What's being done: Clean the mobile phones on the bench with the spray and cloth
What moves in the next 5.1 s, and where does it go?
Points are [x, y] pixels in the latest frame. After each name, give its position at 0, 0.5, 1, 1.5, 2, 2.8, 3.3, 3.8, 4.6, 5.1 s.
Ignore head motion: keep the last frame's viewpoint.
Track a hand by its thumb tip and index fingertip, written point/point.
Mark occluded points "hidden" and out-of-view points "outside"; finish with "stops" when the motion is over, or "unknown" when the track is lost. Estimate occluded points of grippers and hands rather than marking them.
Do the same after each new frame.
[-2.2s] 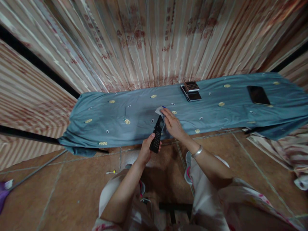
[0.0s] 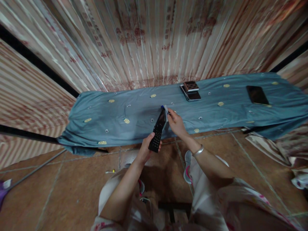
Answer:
black flip phone: [158, 131] [158, 132] [157, 132] [159, 132] [157, 131] [151, 125] [153, 127] [148, 123] [152, 125] [150, 124]
small white cloth: [166, 112] [159, 113] [155, 118] [163, 110] [161, 116] [157, 126] [152, 124] [147, 132] [149, 128] [152, 125]
left hand: [155, 132]/[160, 139] [156, 132]/[160, 140] [155, 131]/[159, 139] [156, 133]/[160, 141] [154, 132]/[159, 140] [147, 126]/[153, 131] [148, 126]/[155, 130] [143, 126]/[149, 128] [145, 126]/[153, 127] unknown
right hand: [167, 115]/[164, 108] [165, 121]/[157, 114] [162, 125]/[153, 120] [167, 117]/[164, 107] unknown

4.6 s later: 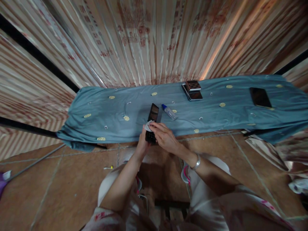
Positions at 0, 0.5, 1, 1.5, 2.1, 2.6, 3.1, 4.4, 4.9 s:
black flip phone: [152, 123] [149, 122] [147, 121] [144, 119] [152, 122] [145, 120] [141, 119] [152, 121] [147, 119]
small white cloth: [149, 126] [151, 123] [147, 129] [147, 132] [152, 125] [149, 128] [146, 134] [149, 123] [145, 133]
right hand: [156, 132]/[146, 127] [158, 129]/[150, 123] [154, 135]/[145, 130] [154, 138]/[145, 134] [158, 131]/[150, 125] [155, 134]/[147, 128] [153, 138]/[144, 135] [155, 128]/[147, 124] [151, 138]/[142, 135]

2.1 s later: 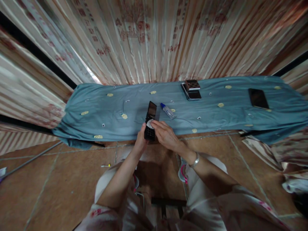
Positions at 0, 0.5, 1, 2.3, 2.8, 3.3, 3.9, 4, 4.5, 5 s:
black flip phone: [150, 121] [143, 119] [139, 117] [150, 119] [145, 118] [149, 119] [146, 118] [148, 120] [151, 120] [147, 120]
small white cloth: [150, 124] [147, 127] [144, 133] [147, 122] [142, 132] [147, 127] [143, 131] [145, 128] [150, 122] [149, 123]
left hand: [145, 121]/[152, 122] [137, 120]/[145, 121] [132, 118]/[141, 121] [145, 123]/[149, 124] [141, 120]/[146, 126] [146, 122]/[149, 125] [142, 121]/[145, 128] [142, 121]/[147, 126] [147, 123]/[152, 124] [142, 121]/[149, 122]
right hand: [156, 130]/[147, 124] [153, 133]/[144, 126] [150, 137]/[142, 133] [153, 127]/[145, 123] [149, 137]/[140, 134] [153, 130]/[144, 128] [149, 136]/[141, 134] [152, 133]/[143, 130] [156, 126]/[148, 121] [155, 128]/[147, 123]

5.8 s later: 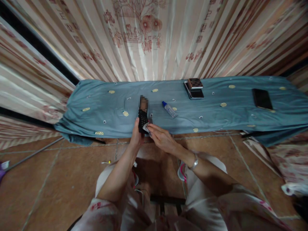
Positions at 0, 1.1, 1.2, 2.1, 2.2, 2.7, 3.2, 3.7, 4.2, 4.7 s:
black flip phone: [143, 116] [146, 117] [147, 117] [155, 121] [154, 122] [153, 120] [147, 125] [146, 125] [150, 127] [153, 127]
small white cloth: [146, 127] [158, 122] [160, 120] [170, 117] [170, 117] [170, 119] [154, 126] [155, 129] [162, 123] [161, 123]
left hand: [137, 118]/[146, 119] [140, 117]/[146, 118] [141, 118]/[148, 119] [147, 122]/[155, 124] [147, 122]/[155, 124] [145, 121]/[153, 122] [142, 120]/[148, 121] [140, 121]/[147, 121] [145, 118]/[154, 123] [155, 122]/[156, 123]
right hand: [152, 133]/[143, 127] [161, 119]/[159, 119] [163, 117]/[161, 116] [168, 107]/[169, 108] [169, 107]/[170, 108] [169, 110]/[173, 114] [157, 130]/[150, 126] [156, 130]/[151, 127] [160, 120]/[158, 119] [158, 121]/[156, 120]

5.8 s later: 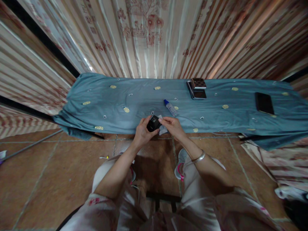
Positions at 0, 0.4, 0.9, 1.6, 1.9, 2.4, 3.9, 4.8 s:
small white cloth: [162, 126] [166, 127] [168, 125] [165, 113] [159, 114] [153, 116] [156, 117] [158, 118]
left hand: [159, 130]/[154, 117] [157, 125]/[152, 116] [150, 121]/[162, 128] [153, 125]/[162, 127] [155, 125]/[160, 125] [149, 121]/[153, 121] [154, 123]/[155, 121] [158, 125]/[158, 122]
right hand: [158, 119]/[158, 124] [161, 119]/[161, 120] [165, 117]/[165, 119] [167, 111]/[166, 113] [161, 118]/[156, 115] [156, 126]/[148, 121] [158, 123]/[154, 115] [160, 122]/[156, 112]

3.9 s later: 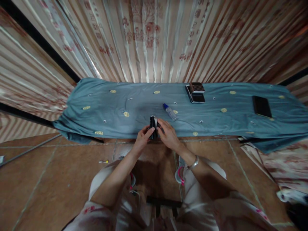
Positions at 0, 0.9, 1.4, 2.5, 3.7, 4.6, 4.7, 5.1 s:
black flip phone: [153, 127] [155, 128] [155, 130] [152, 129] [150, 128] [148, 124] [148, 125] [145, 123]
small white cloth: [156, 122] [158, 122] [160, 123] [157, 123] [152, 122] [150, 126] [150, 126] [151, 124]
left hand: [154, 128]/[155, 125] [158, 129]/[158, 127] [158, 131]/[158, 129] [151, 125]/[156, 129] [149, 122]/[155, 127] [149, 121]/[154, 125] [148, 121]/[153, 125] [139, 117]/[147, 120]
right hand: [158, 128]/[154, 119] [160, 126]/[156, 117] [161, 123]/[157, 119] [159, 125]/[154, 119] [155, 130]/[148, 123] [152, 133]/[146, 127] stops

